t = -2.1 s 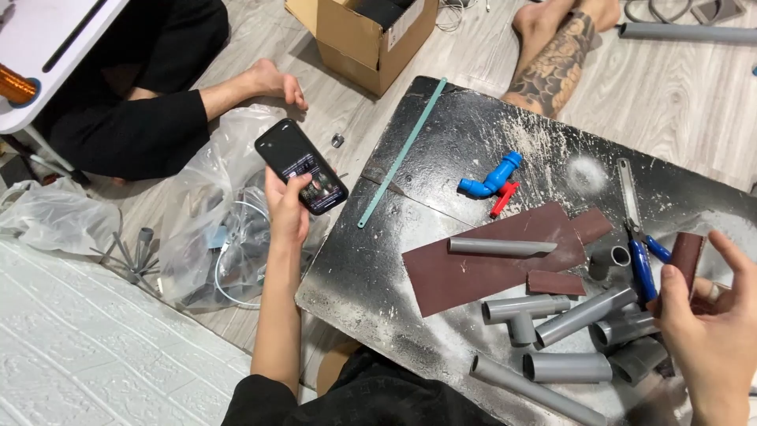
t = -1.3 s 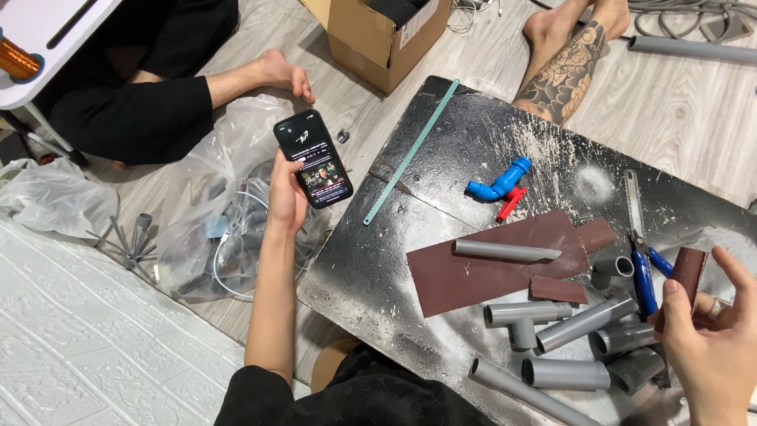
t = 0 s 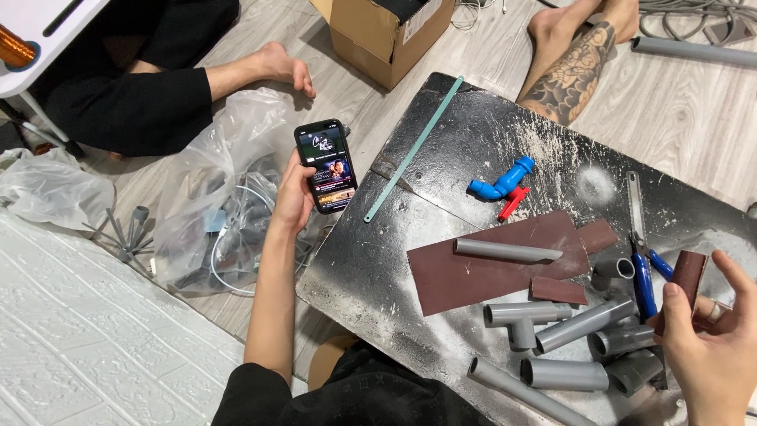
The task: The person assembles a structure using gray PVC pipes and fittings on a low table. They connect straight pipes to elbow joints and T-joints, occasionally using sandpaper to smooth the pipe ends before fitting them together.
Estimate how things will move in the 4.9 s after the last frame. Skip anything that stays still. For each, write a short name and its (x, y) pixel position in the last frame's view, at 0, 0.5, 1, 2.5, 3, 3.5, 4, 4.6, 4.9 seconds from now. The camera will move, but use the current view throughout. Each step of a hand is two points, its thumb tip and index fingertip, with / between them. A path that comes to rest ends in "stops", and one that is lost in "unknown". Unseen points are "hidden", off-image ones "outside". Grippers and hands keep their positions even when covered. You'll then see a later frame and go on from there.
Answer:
black smartphone: (325, 166) (345, 187) (308, 152) (316, 156) stops
left hand: (311, 173)/(319, 142) (343, 191)/(343, 173) (298, 159)/(295, 132) (303, 177)/(299, 127) (302, 171)/(297, 127) (302, 178)/(303, 130) (300, 177)/(304, 135) (306, 184)/(304, 136) (306, 178)/(300, 135)

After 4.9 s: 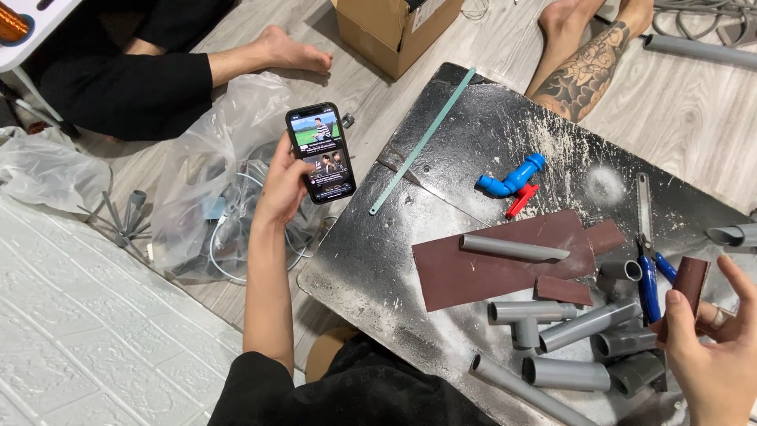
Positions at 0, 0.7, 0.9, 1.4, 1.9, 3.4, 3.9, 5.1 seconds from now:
black smartphone: (321, 153) (323, 154) (324, 156) (323, 156) (327, 158) (333, 175) hidden hidden
rolled brown sandpaper: (688, 290) (691, 293) (692, 293) (689, 292) (689, 290) (681, 286) (700, 289) outside
left hand: (311, 170)/(305, 125) (311, 180)/(308, 124) (314, 160)/(309, 124) (308, 161)/(307, 124) (314, 178)/(311, 125) (321, 167)/(325, 147) (345, 187)/(345, 180) (573, 292)/(605, 284)
right hand: (676, 301)/(731, 262) (679, 303)/(737, 263) (680, 304)/(739, 264) (677, 302)/(736, 261) (680, 301)/(736, 260) (672, 300)/(725, 258) (683, 297)/(725, 259) outside

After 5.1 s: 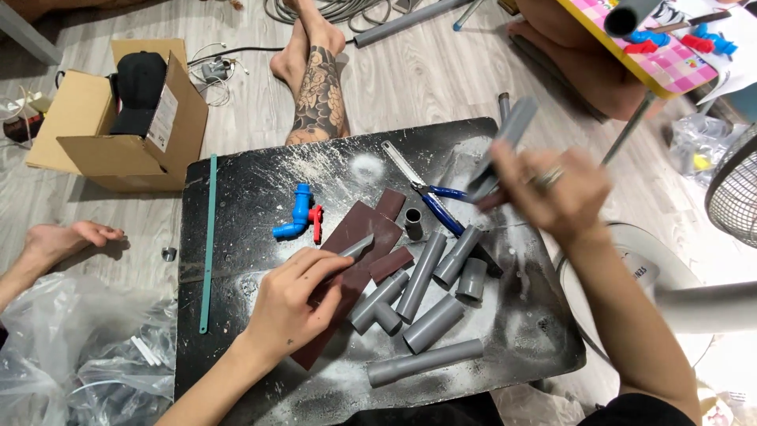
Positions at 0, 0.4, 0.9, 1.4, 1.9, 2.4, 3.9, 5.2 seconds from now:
rolled brown sandpaper: (494, 199) (424, 304) (425, 279) (408, 258) (372, 274) (362, 284) hidden hidden
gray PVC pipe with angled end: (502, 147) (376, 277) (340, 263) (315, 283) (333, 283) (324, 290) (319, 292) (321, 295)
left hand: (336, 283)/(348, 262) (361, 284)/(358, 245) (331, 272)/(319, 248) (330, 276)/(332, 258) (344, 279)/(362, 261) (349, 290)/(354, 266) (349, 290)/(347, 267) (354, 296)/(355, 278)
right hand: (480, 189)/(495, 135) (393, 286)/(383, 265) (396, 255)/(394, 254) (399, 269)/(389, 221) (389, 282)/(369, 270) (374, 287)/(359, 275) (368, 281)/(357, 281) (367, 289)/(363, 286)

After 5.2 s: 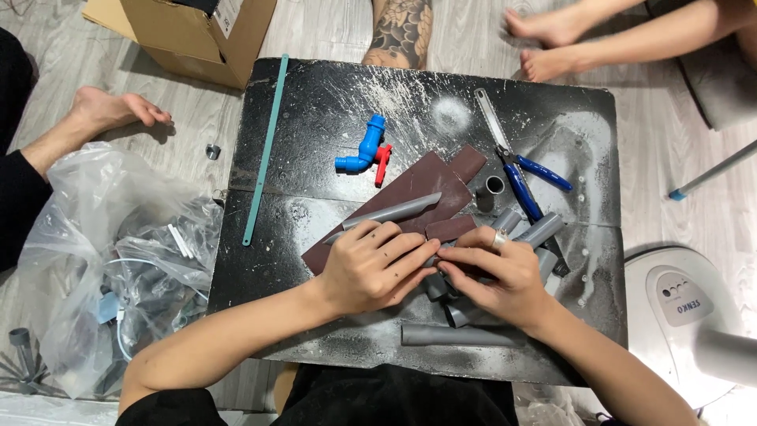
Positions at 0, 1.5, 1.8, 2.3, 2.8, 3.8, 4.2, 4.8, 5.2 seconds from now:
rolled brown sandpaper: hidden (452, 231) (454, 233) (480, 215) (505, 201) (453, 248) (452, 247) (451, 255) (449, 261)
gray PVC pipe with angled end: (408, 257) (396, 230) (399, 225) (406, 218) (419, 210) (397, 235) hidden hidden hidden
left hand: (431, 263)/(436, 243) (426, 231)/(429, 209) (427, 235)/(429, 212) (408, 223)/(410, 199) (407, 219)/(407, 195) (431, 250)/(434, 216) (430, 249)/(423, 223) (431, 256)/(428, 231) (436, 264)/(432, 237)
right hand: (445, 258)/(441, 254) (475, 234)/(475, 217) (477, 234)/(473, 225) (507, 214)/(505, 205) (521, 196)/(522, 195) (472, 257)/(472, 241) (470, 256)/(467, 242) (464, 262)/(457, 251) (459, 266)/(453, 255)

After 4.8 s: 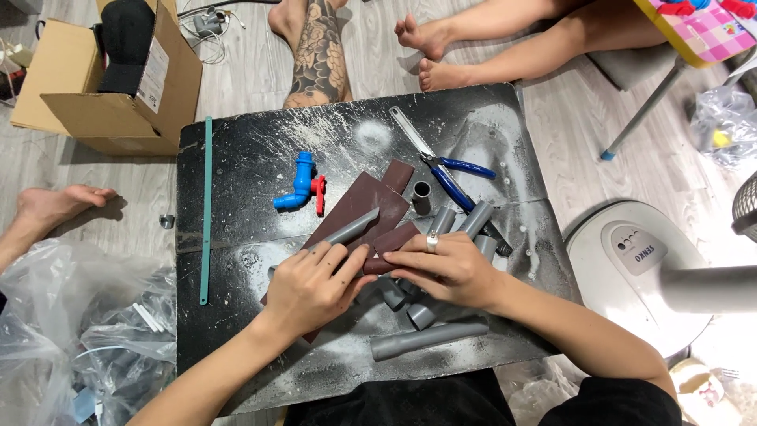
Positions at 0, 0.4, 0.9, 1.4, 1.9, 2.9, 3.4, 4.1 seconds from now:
rolled brown sandpaper: (381, 265) (380, 271) (381, 273) (381, 271) (380, 270) (379, 267) (376, 265) (389, 244)
gray PVC pipe with angled end: hidden hidden hidden hidden (357, 268) hidden hidden (334, 256)
left hand: (369, 270)/(363, 247) (374, 277)/(368, 253) (376, 275)/(375, 250) (369, 272)/(367, 256) (366, 282)/(369, 262) (356, 268)/(363, 248) (355, 262)/(365, 245) (350, 257)/(344, 234)
right hand: (395, 269)/(386, 260) (391, 274)/(382, 265) (390, 276)/(382, 268) (396, 275)/(391, 272) (390, 287)/(384, 276) (395, 273)/(388, 261) (394, 276)/(387, 264) (416, 247)/(407, 237)

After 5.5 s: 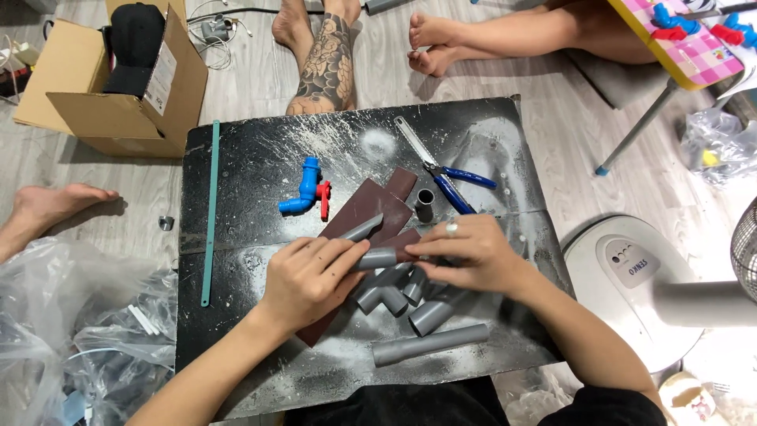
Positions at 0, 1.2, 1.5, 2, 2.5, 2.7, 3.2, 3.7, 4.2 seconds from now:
rolled brown sandpaper: (408, 253) (411, 268) (410, 262) (412, 235) (406, 260) (406, 255) (401, 256) (400, 254) (397, 249)
gray PVC pipe with angled end: (360, 259) (370, 270) (371, 267) (353, 248) (365, 264) (363, 260) (357, 260) stops
left hand: (361, 261)/(364, 243) (366, 278)/(377, 256) (369, 271)/(385, 251) (355, 253)/(364, 233) (370, 268)/(381, 248) (368, 264)/(379, 245) (366, 262)/(376, 240) stops
right hand: (417, 257)/(413, 252) (413, 274)/(408, 262) (412, 269)/(405, 253) (438, 231)/(436, 224) (409, 264)/(406, 252) (410, 262)/(408, 241) (406, 260)/(402, 251) (407, 257)/(405, 246) (540, 130)/(576, 103)

